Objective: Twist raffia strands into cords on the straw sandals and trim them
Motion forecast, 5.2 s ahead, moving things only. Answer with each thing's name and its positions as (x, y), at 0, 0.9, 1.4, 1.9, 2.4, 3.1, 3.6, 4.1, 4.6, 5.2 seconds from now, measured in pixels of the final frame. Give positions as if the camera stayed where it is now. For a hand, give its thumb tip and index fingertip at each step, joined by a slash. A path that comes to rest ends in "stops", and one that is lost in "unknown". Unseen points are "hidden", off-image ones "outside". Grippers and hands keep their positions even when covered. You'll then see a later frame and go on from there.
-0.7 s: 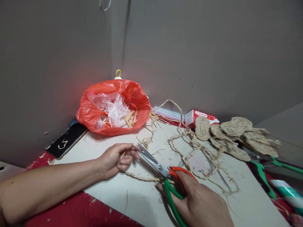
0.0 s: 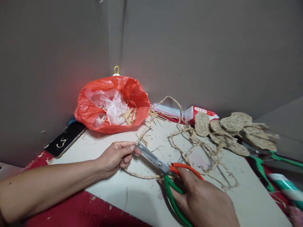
scissors with green and orange handles: (167, 170) (168, 169) (168, 169) (184, 167) (200, 169) (239, 166) (234, 164) (226, 168) (223, 170) (216, 165)
long braided raffia cord: (144, 177) (143, 175) (145, 176) (153, 176) (162, 180) (174, 170) (178, 176) (173, 183) (174, 182) (173, 180)
left hand: (137, 146)/(139, 153) (137, 147)/(139, 151) (137, 147)/(139, 147) (146, 167)/(153, 165) (151, 177)/(155, 187) (138, 170)/(140, 175) (149, 170)/(152, 169) (162, 186)/(172, 216) (151, 167)/(166, 194) (161, 198)/(151, 198)
right hand: (168, 177)/(177, 176) (170, 176)/(178, 175) (170, 177)/(176, 173) (165, 170)/(167, 176) (172, 169)/(178, 176) (202, 162)/(202, 162) (198, 164)/(195, 163) (189, 170)/(189, 173) (188, 169)/(189, 170) (186, 166)/(180, 170)

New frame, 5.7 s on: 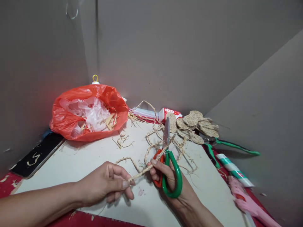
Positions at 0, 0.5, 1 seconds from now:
scissors with green and orange handles: (166, 154) (172, 152) (150, 168)
long braided raffia cord: (144, 172) (135, 172) (130, 166)
left hand: (132, 184)/(132, 189) (119, 156)/(120, 153) (118, 153)/(122, 155)
right hand: (151, 158)/(151, 164) (164, 153)/(165, 165) (143, 182)/(149, 169)

